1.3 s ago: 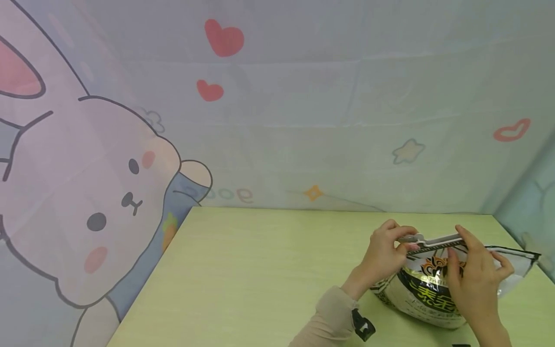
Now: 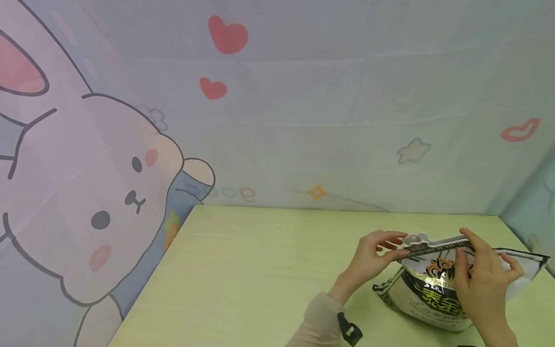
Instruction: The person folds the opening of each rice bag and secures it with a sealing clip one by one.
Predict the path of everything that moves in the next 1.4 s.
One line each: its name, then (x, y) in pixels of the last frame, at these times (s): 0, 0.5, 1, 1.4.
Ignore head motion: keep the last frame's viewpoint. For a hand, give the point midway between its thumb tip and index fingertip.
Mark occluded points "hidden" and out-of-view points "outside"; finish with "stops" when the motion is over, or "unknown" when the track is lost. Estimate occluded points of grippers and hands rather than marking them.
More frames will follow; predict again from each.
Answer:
left hand: (397, 239) (390, 243) (385, 246) (385, 251)

